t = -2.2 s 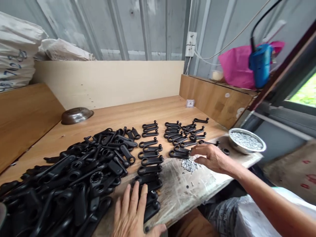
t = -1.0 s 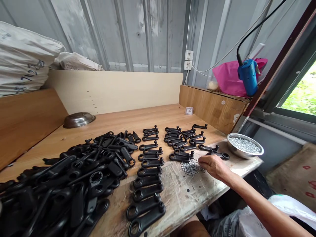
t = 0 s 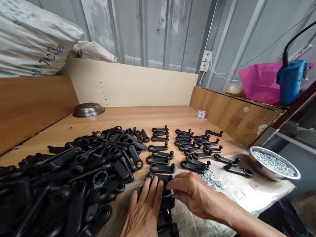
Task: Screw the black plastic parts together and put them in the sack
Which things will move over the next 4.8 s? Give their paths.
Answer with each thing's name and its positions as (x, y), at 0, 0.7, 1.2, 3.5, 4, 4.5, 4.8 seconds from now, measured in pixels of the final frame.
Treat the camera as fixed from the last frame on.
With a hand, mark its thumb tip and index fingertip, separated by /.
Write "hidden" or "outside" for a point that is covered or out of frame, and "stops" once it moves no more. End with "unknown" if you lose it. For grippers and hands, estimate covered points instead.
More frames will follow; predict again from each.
left hand: (160, 233)/(161, 185) (167, 236)/(163, 185) (164, 223)/(167, 189) unknown
right hand: (176, 195)/(168, 199) (180, 187)/(177, 190) (224, 184)/(219, 187) (176, 175)/(174, 180) (179, 195)/(178, 202) (185, 189)/(181, 196) (170, 182)/(168, 187)

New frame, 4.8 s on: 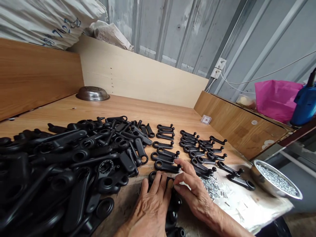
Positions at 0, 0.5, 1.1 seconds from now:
left hand: (166, 208)/(172, 182) outside/(170, 183) outside/(170, 192)
right hand: (178, 182)/(175, 187) (191, 183)/(186, 186) (216, 218)/(212, 221)

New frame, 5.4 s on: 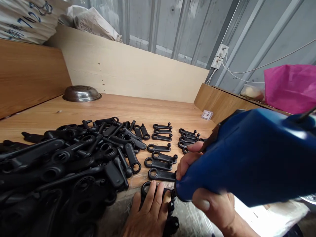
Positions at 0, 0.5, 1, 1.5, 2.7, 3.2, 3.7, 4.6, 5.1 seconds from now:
blue electric screwdriver: hidden (260, 168) (270, 150) (264, 162) (263, 158) (255, 165) (261, 167) (272, 171) (270, 170)

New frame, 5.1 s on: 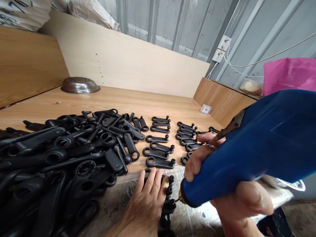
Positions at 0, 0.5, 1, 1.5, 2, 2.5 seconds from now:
blue electric screwdriver: (252, 146) (250, 158) (248, 171) (242, 163) (242, 174) (265, 183)
left hand: (166, 193)/(167, 179) (167, 195)/(168, 179) (165, 194)/(167, 179) (166, 193)/(168, 179) (166, 194)/(169, 177) (167, 216)/(169, 178)

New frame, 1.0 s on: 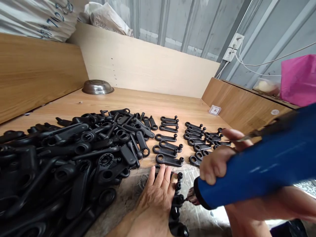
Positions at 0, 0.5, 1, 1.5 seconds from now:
blue electric screwdriver: (259, 165) (254, 157) (253, 169) (277, 178)
left hand: (174, 189)/(175, 175) (175, 189)/(176, 175) (174, 189)/(177, 174) (175, 210)/(177, 175)

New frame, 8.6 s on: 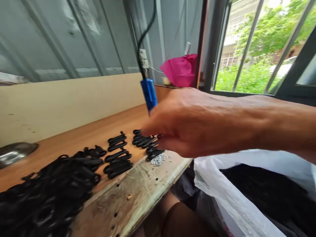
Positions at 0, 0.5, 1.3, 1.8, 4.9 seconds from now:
black plastic crank handle: (120, 170) (88, 170) (110, 160) (111, 185) hidden
black plastic crank handle: (116, 165) (84, 164) (107, 156) (109, 179) hidden
black plastic crank handle: (120, 159) (120, 159) (124, 160) (126, 178) hidden
black plastic crank handle: (115, 155) (115, 155) (115, 157) (116, 174) hidden
black plastic crank handle: (117, 146) (117, 146) (115, 156) (113, 164) hidden
right hand: (160, 133)/(172, 143) (83, 134)/(80, 135) unknown

